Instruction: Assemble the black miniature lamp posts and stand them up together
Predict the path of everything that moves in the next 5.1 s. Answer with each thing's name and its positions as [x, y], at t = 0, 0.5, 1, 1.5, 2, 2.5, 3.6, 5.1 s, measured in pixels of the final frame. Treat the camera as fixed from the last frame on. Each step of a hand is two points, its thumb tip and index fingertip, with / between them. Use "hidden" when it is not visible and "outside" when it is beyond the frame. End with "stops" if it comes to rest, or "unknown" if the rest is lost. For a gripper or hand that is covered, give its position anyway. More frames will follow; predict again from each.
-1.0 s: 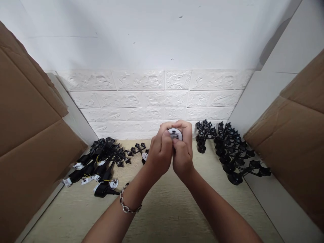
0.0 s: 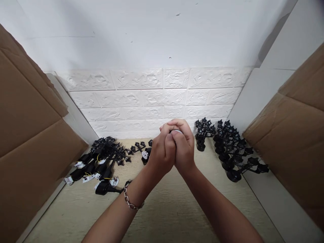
black miniature lamp post with white wired base cap: [175, 133] [172, 135] [168, 134] [169, 134] [172, 134] [173, 136] [166, 144] [163, 152]
left hand: [170, 133]/[180, 132] [165, 127]/[177, 129] [174, 137]/[176, 131] [174, 135]/[176, 129] [175, 137]/[178, 131] [177, 138]/[180, 130] [176, 147]/[173, 136] [158, 115]/[179, 134]
right hand: [173, 132]/[169, 127] [179, 122]/[164, 120] [172, 122]/[162, 120] [171, 124]/[166, 124] [174, 120]/[167, 118] [175, 122]/[169, 124] [173, 122]/[168, 117] [157, 165]/[160, 157]

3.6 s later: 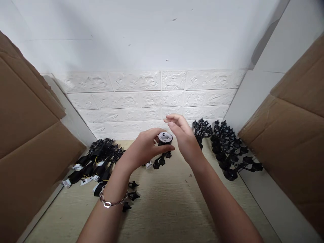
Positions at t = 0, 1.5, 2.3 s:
black miniature lamp post with white wired base cap: [164, 144] [160, 153] [154, 154]
left hand: [174, 148]/[170, 137] [155, 116]/[176, 135] [161, 125]/[177, 135]
right hand: [170, 123]/[166, 118] [156, 166]/[158, 157] [160, 153]/[153, 142]

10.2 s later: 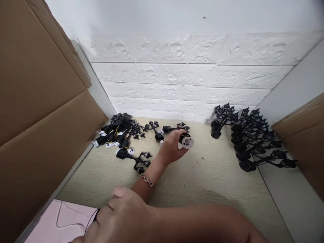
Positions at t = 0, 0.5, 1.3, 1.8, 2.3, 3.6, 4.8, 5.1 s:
black miniature lamp post with white wired base cap: [185, 140] [181, 137] [177, 133] [182, 135] [181, 136] [179, 133] [172, 132] [171, 131]
left hand: [186, 145]/[187, 133] [183, 142]/[181, 130] [180, 139]/[177, 127] [184, 141]/[182, 129] [182, 140]/[182, 129] [177, 138]/[177, 127] [172, 135]/[172, 124] unknown

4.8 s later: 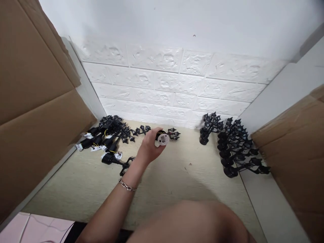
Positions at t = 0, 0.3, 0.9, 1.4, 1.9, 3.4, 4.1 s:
black miniature lamp post with white wired base cap: [161, 137] [160, 136] [167, 137] [169, 134] [167, 135] [162, 131] [159, 130]

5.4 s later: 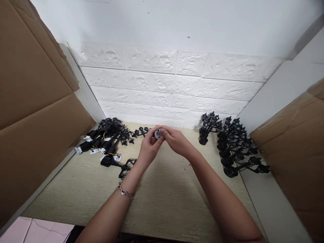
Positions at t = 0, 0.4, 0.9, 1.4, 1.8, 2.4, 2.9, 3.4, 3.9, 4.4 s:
left hand: [164, 137]/[162, 127] [164, 137]/[162, 127] [164, 137]/[162, 126] [163, 138]/[154, 121] [162, 138]/[157, 122] [164, 138]/[158, 123] [162, 138]/[154, 121] [154, 132]/[157, 124] [144, 129]/[149, 125] [144, 132]/[147, 123]
right hand: [161, 130]/[154, 131] [160, 129]/[153, 131] [159, 129]/[155, 133] [158, 130]/[151, 132] [159, 131]/[153, 132] [160, 127]/[157, 132] [157, 130]/[153, 135] [164, 123]/[156, 126] [176, 136]/[176, 136] [180, 134]/[176, 138]

